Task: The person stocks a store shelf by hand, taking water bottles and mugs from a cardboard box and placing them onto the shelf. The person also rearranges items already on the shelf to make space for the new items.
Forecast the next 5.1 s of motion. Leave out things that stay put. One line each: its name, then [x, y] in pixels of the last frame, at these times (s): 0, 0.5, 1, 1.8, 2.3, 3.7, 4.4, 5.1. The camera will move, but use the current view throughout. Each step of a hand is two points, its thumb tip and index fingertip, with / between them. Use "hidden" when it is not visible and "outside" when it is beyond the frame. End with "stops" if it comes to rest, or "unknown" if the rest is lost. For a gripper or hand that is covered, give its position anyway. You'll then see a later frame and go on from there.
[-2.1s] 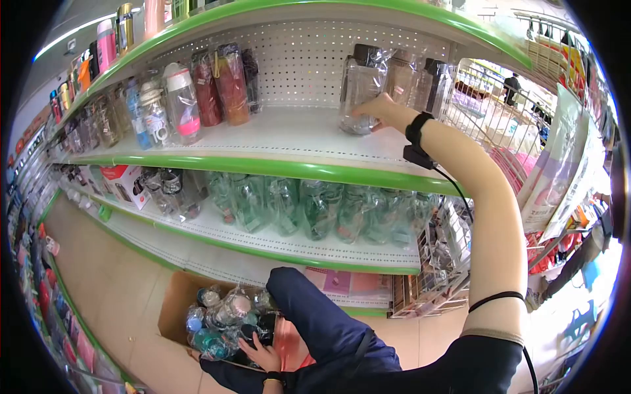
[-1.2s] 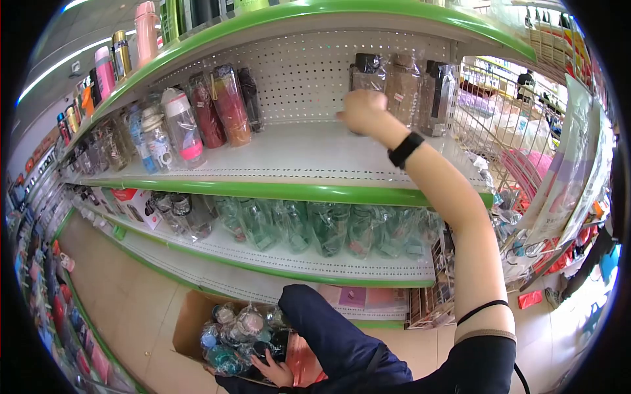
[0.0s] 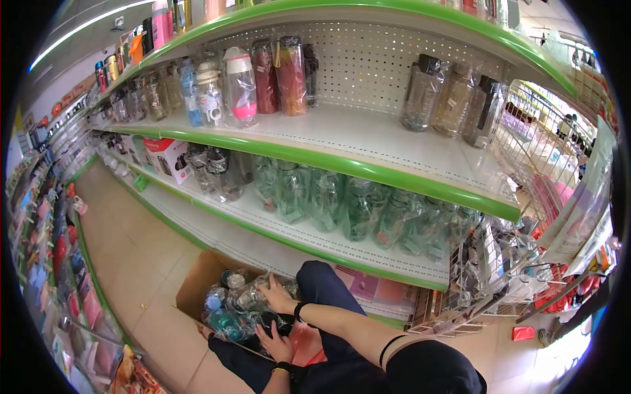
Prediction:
short clear bottle with beige cap: [255, 294] [240, 274] [404, 96] [383, 94] stops
right hand: [265, 304]/[256, 286] [255, 282]/[248, 253] [418, 50]/[419, 33] [381, 77]/[393, 68] [381, 85]/[390, 67] [376, 125]/[375, 122] [291, 114]/[285, 100] [247, 333]/[221, 311]

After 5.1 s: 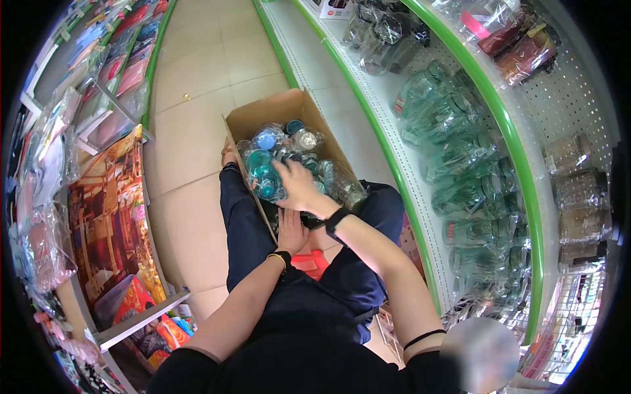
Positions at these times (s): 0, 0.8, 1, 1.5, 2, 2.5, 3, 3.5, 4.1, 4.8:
teal bottle: [264, 175] [391, 128] [581, 121] [559, 118] [551, 106] [552, 108] [553, 114] stops
clear gray bottle with black lid: hidden [289, 192] [289, 192] [289, 192] [289, 192] [289, 192] [289, 192] [289, 192] [287, 194] [523, 195]
left hand: [304, 225]/[297, 206] [300, 229]/[297, 203] [299, 228]/[296, 202] [299, 229]/[295, 203] [297, 230]/[295, 203] [297, 229]/[294, 203] [299, 229]/[296, 203] [300, 227]/[295, 203] [300, 227]/[297, 203] [300, 227]/[299, 220]
right hand: [281, 202]/[278, 162] [426, 183]/[479, 129] unknown

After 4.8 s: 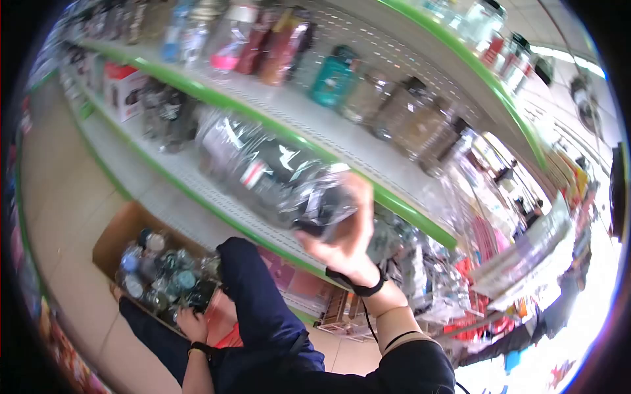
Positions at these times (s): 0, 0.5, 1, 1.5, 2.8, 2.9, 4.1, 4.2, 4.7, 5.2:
clear gray bottle with black lid: [276, 177] [452, 169] [454, 161] [451, 169] hidden hidden [449, 170] stops
clear bottle with olive cap and strap: [210, 266] [210, 266] [210, 266] [210, 266] [210, 266] [210, 266] [192, 262] [191, 253] [290, 139] [448, 151]
right hand: [300, 235]/[338, 179] [460, 178]/[490, 170] [466, 137]/[481, 141] [457, 152]/[479, 151] [415, 117]/[462, 92] [323, 148]/[357, 93] [205, 272]/[202, 244] [203, 257]/[199, 225] [302, 183]/[367, 123] [471, 133]/[489, 121]

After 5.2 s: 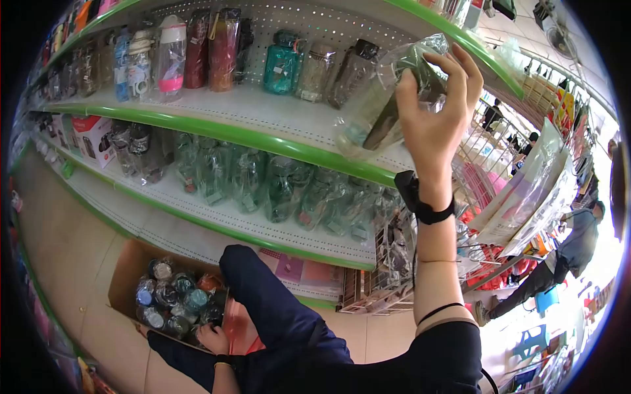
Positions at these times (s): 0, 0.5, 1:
clear bottle with olive cap and strap: [391, 101] [405, 107] [398, 101]
right hand: [413, 75]/[429, 55] [409, 58]/[415, 49] [407, 65]/[413, 57]

